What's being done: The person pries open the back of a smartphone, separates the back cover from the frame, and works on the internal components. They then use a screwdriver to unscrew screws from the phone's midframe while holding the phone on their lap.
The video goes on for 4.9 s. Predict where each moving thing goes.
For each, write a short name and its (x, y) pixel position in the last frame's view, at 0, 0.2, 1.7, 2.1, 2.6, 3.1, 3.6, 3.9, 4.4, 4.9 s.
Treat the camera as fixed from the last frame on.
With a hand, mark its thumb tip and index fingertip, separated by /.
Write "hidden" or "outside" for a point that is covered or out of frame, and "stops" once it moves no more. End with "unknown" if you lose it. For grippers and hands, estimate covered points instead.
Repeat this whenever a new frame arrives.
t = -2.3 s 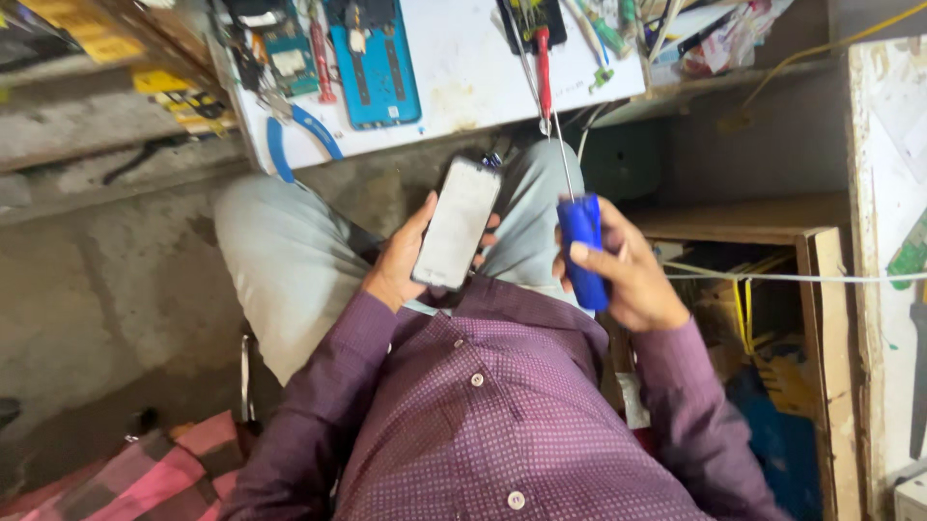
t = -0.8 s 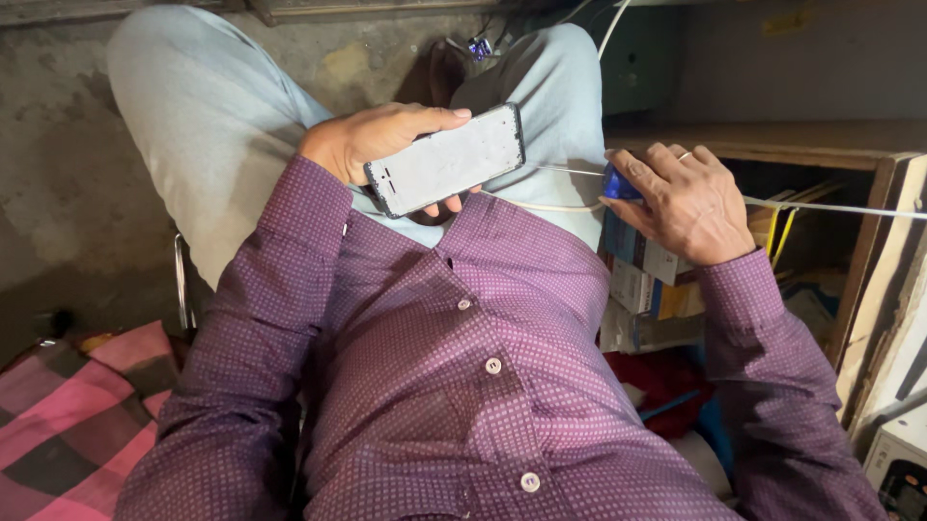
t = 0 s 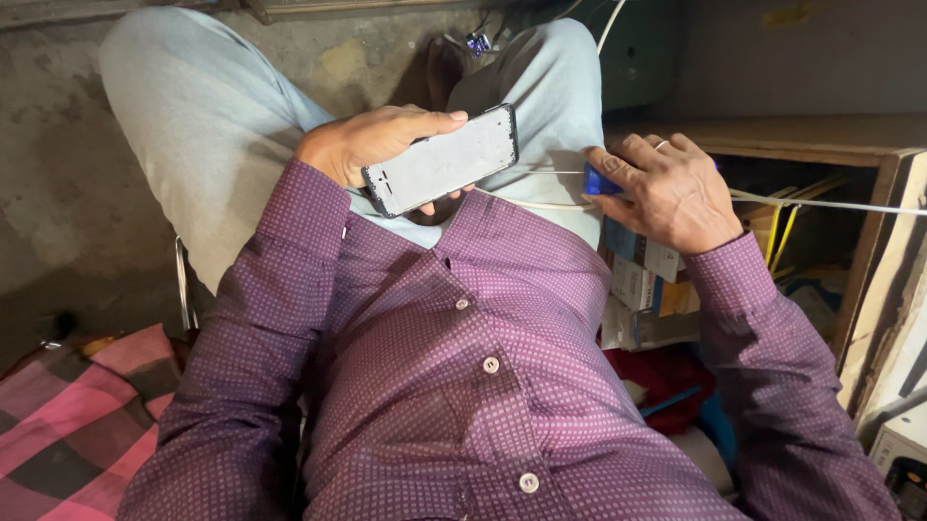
phone midframe with silver plate: (440, 161) (443, 159) (394, 16) (385, 18) (396, 31) (405, 42) outside outside outside outside
blue electric screwdriver tool: (605, 179) (603, 176) (506, 230) (501, 226) (500, 219) (500, 213) (511, 212) (519, 186) (517, 148) (513, 150)
left hand: (460, 117)/(475, 163) (458, 114)/(480, 160) (328, 11)/outside (319, 10)/outside (328, 13)/outside (342, 23)/outside outside outside outside outside
right hand: (593, 198)/(588, 148) (592, 198)/(588, 149) (493, 217)/(489, 201) (489, 213)/(486, 197) (488, 204)/(484, 189) (490, 197)/(485, 183) (500, 203)/(498, 178) (506, 171)/(502, 151) (507, 127)/(500, 109) (503, 129)/(497, 112)

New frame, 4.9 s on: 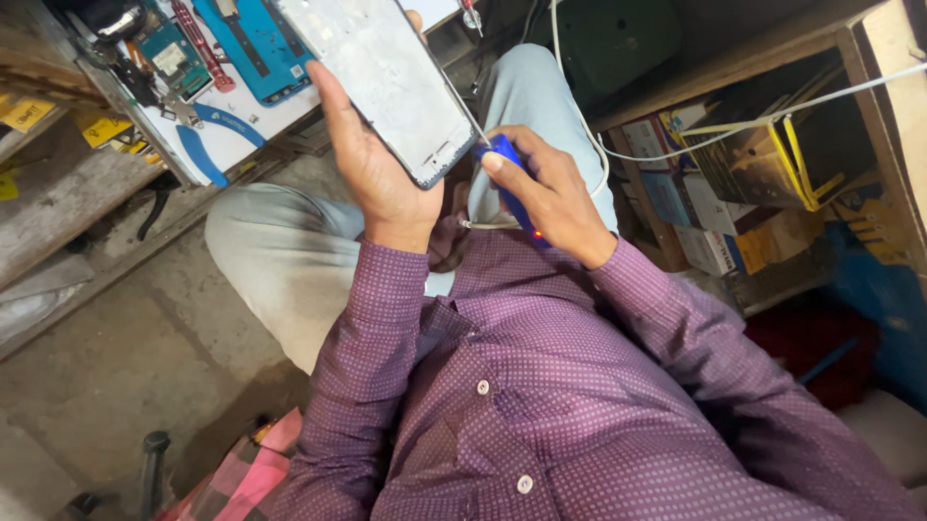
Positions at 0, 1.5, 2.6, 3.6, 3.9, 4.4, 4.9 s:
phone midframe with silver plate: (375, 69) (366, 80) (375, 90) (398, 102) (401, 104) stops
blue electric screwdriver tool: (510, 175) (516, 191) (532, 163) (518, 170) (514, 167) stops
left hand: (309, 82)/(357, 15) (311, 94)/(357, 39) (320, 102)/(370, 47) (345, 104)/(405, 61) (348, 106)/(408, 66) (350, 110)/(417, 73) (350, 111)/(415, 74)
right hand: (489, 163)/(486, 149) (492, 184)/(490, 167) (510, 141)/(497, 135) (492, 160)/(491, 147) (489, 155)/(487, 145) (486, 146)/(482, 138) (486, 155)/(482, 146)

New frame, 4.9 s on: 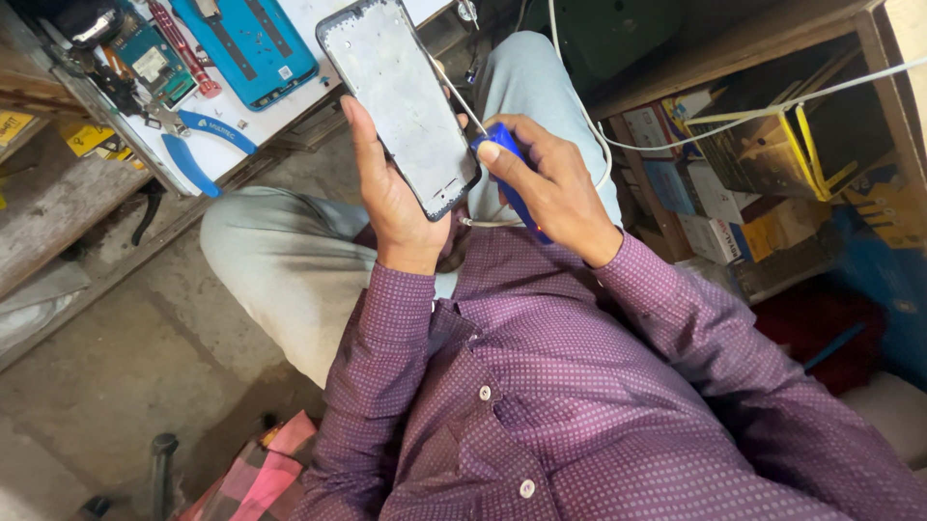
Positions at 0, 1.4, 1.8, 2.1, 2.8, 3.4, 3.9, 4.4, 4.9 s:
phone midframe with silver plate: (398, 104) (375, 110) (386, 112) (401, 119) (405, 121) (418, 126) (421, 131) (423, 133) (401, 135)
blue electric screwdriver tool: (510, 165) (551, 155) (516, 191) (517, 168) (523, 163) (520, 155) (526, 158) (530, 158) (552, 146)
left hand: (342, 110)/(408, 68) (317, 119)/(370, 62) (328, 121)/(385, 66) (344, 122)/(405, 77) (347, 126)/(411, 77) (358, 125)/(423, 83) (366, 128)/(427, 89) (370, 129)/(429, 90) (341, 130)/(411, 87)
right hand: (484, 150)/(479, 140) (533, 135)/(520, 122) (493, 183)/(486, 167) (492, 157)/(486, 144) (499, 155)/(492, 139) (496, 137)/(488, 131) (499, 141)/(493, 132) (507, 140)/(500, 133) (533, 153)/(539, 122)

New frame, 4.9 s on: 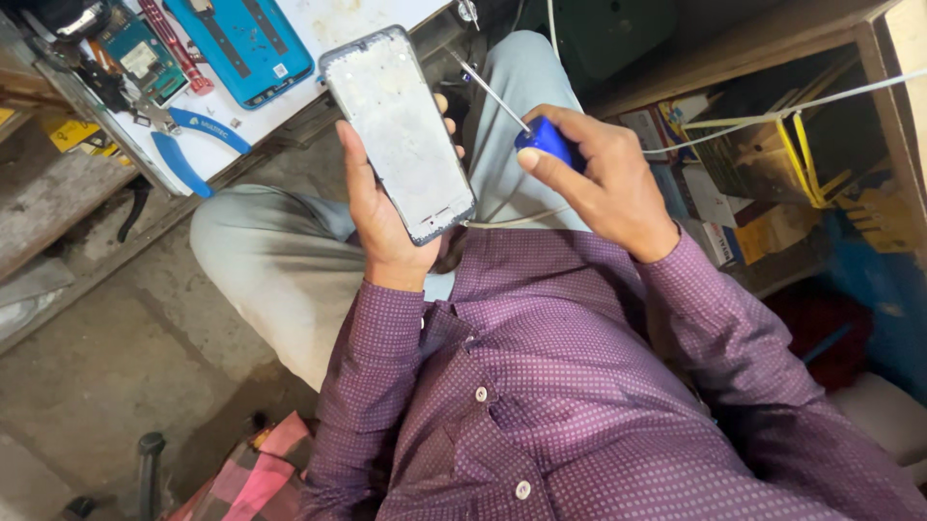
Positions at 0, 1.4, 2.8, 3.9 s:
phone midframe with silver plate: (397, 135) (449, 193) (452, 208) (449, 215)
blue electric screwdriver tool: (549, 148) (598, 180) (602, 209) (601, 214)
left hand: (336, 129)/(407, 86) (418, 148)/(480, 163) (435, 151)/(496, 183) (431, 160)/(491, 191)
right hand: (530, 155)/(536, 123) (576, 184)/(576, 152) (581, 220)/(595, 182) (580, 229)/(589, 190)

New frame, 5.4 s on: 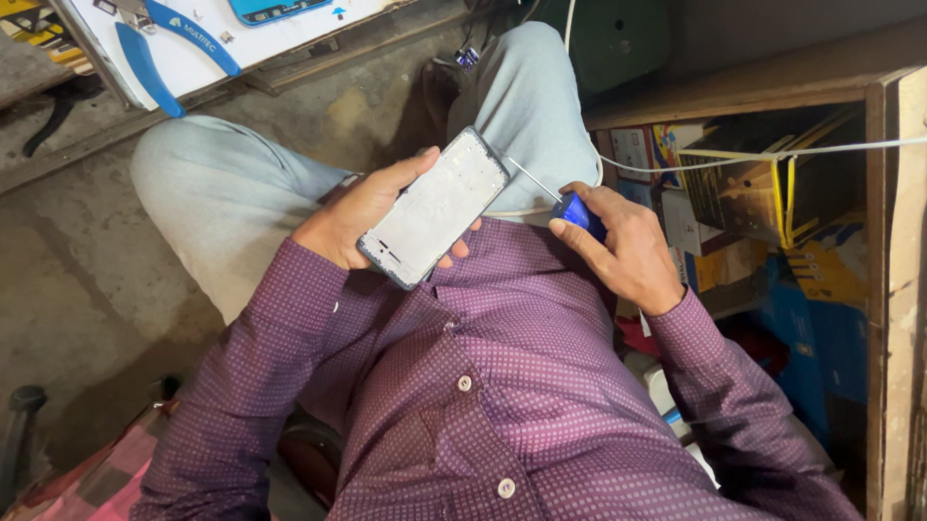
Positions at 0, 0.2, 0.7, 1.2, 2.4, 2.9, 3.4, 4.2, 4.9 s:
phone midframe with silver plate: (433, 207) (434, 209) (433, 216) (432, 222) (430, 230) (429, 232) (432, 236) stops
blue electric screwdriver tool: (578, 216) (575, 217) (573, 218) (582, 224) (582, 220) (578, 227) (580, 221) (555, 245) (551, 237)
left hand: (430, 147)/(481, 191) (431, 150)/(481, 193) (435, 158)/(480, 208) (434, 164)/(479, 212) (431, 179)/(476, 220) (430, 180)/(475, 221) (432, 184)/(475, 223) (429, 190)/(475, 224) (432, 192)/(478, 225)
right hand: (556, 226)/(571, 189) (553, 227)/(569, 191) (551, 226)/(568, 190) (561, 233)/(578, 196) (559, 233)/(575, 193) (555, 242)/(570, 200) (555, 233)/(572, 196) (533, 252)/(555, 219) (528, 243)/(547, 211)

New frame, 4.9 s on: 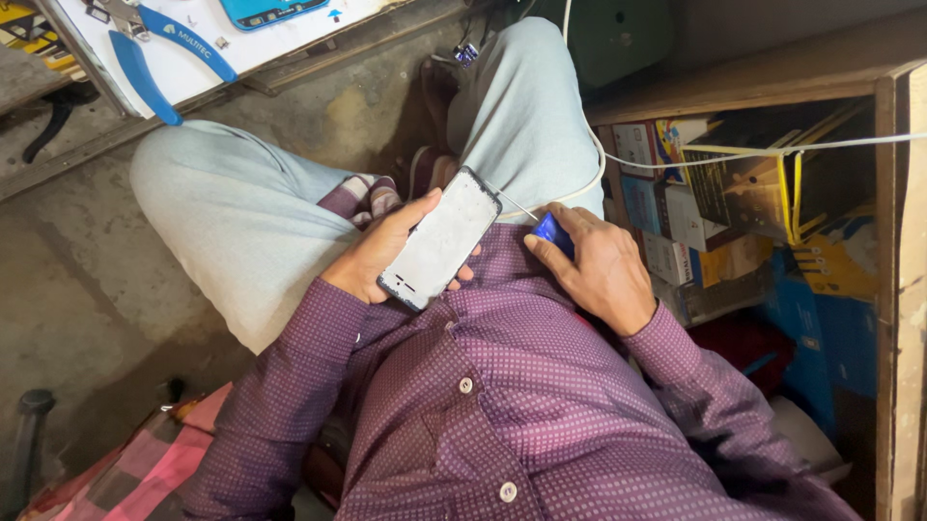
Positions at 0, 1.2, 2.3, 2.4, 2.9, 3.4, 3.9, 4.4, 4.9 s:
phone midframe with silver plate: (439, 239) (450, 236) (456, 121) (448, 122) (414, 125) stops
blue electric screwdriver tool: (553, 234) (534, 169) (559, 176) (551, 177) (576, 227) (576, 243) (567, 243) stops
left hand: (433, 191)/(479, 224) (462, 196)/(483, 246) (411, 153)/(465, 128) (461, 155)/(471, 137) (439, 144)/(436, 133) (443, 145)/(431, 133) stops
right hand: (530, 242)/(549, 208) (502, 211)/(508, 163) (530, 160)/(550, 123) (519, 159)/(543, 124) (577, 188)/(553, 170) (556, 244)/(568, 209) (547, 247)/(559, 210) (541, 252)/(553, 214) (546, 246)/(561, 207)

